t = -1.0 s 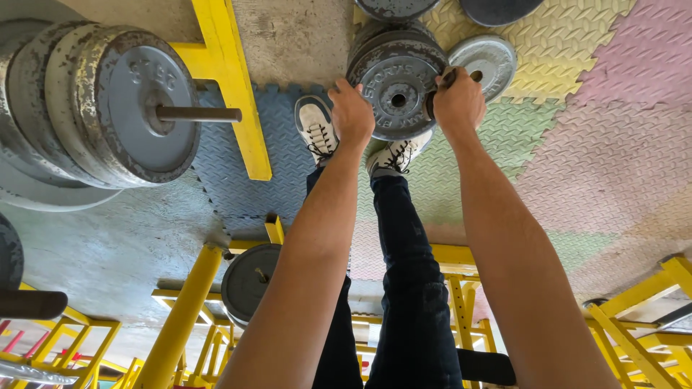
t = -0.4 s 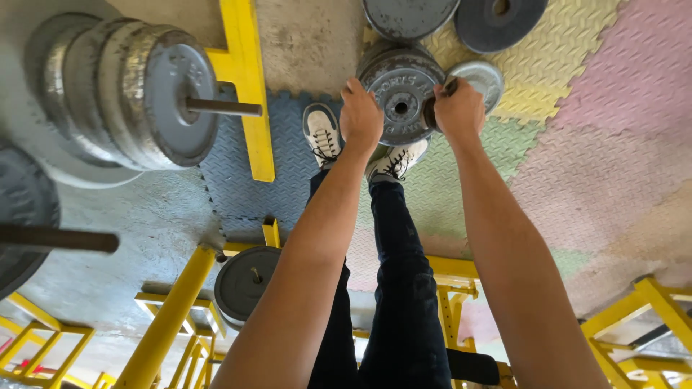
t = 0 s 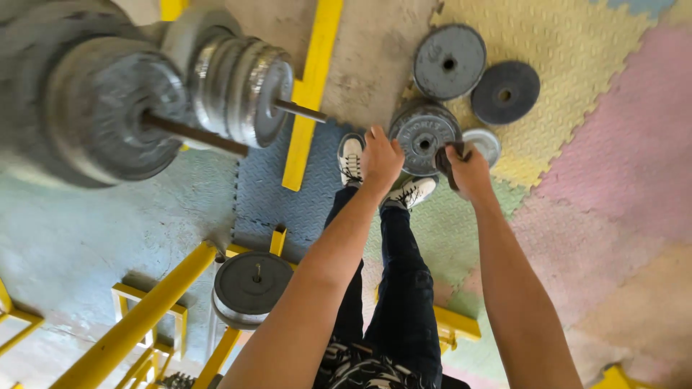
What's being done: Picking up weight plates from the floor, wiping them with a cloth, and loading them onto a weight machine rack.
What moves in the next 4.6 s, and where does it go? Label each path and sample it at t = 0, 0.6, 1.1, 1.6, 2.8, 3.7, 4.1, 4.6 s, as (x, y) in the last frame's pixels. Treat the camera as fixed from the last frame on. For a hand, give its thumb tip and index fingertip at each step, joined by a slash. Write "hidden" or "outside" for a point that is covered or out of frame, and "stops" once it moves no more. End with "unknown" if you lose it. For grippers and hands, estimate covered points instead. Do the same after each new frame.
dark brown cloth: (447, 162) (447, 206) (384, 230) (235, 225) (143, 114) (176, 106) (189, 103) (247, 153)
grey weight plate with raised lettering: (135, 117) (135, 117) (135, 117) (135, 117) (143, 108) (176, 123) (197, 113) (227, 126)
left hand: (394, 141)/(377, 131) (335, 221)/(308, 209) (241, 281)/(214, 271) (152, 273)/(130, 266) (137, 157)/(138, 164) (152, 179)/(139, 175) (187, 157)/(177, 155) (216, 183)/(205, 166)
right hand: (448, 146)/(458, 152) (448, 191)/(456, 190) (376, 215)/(388, 206) (213, 217)/(254, 216) (102, 97)/(49, 35) (151, 84)/(131, 54) (144, 79)/(147, 59) (193, 104)/(178, 83)

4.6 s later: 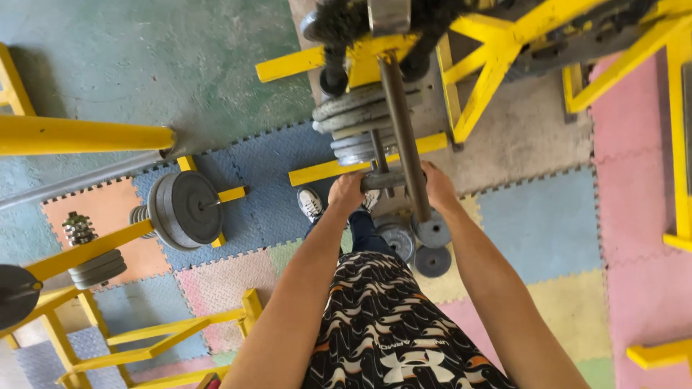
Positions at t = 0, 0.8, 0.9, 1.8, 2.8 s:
dark brown cloth: (404, 212) (399, 275) (390, 286) (328, 299) (335, 281)
grey weight plate with raised lettering: (389, 179) (383, 246) (375, 255) (336, 276) (343, 262)
left hand: (360, 193)/(362, 181) (367, 239)/(360, 225) (363, 246)/(355, 232) (338, 269)/(336, 256) (350, 256)/(349, 245)
right hand: (415, 180)/(415, 165) (397, 260)/(417, 251) (392, 270)/(413, 265) (341, 290)/(348, 293) (348, 273)/(351, 279)

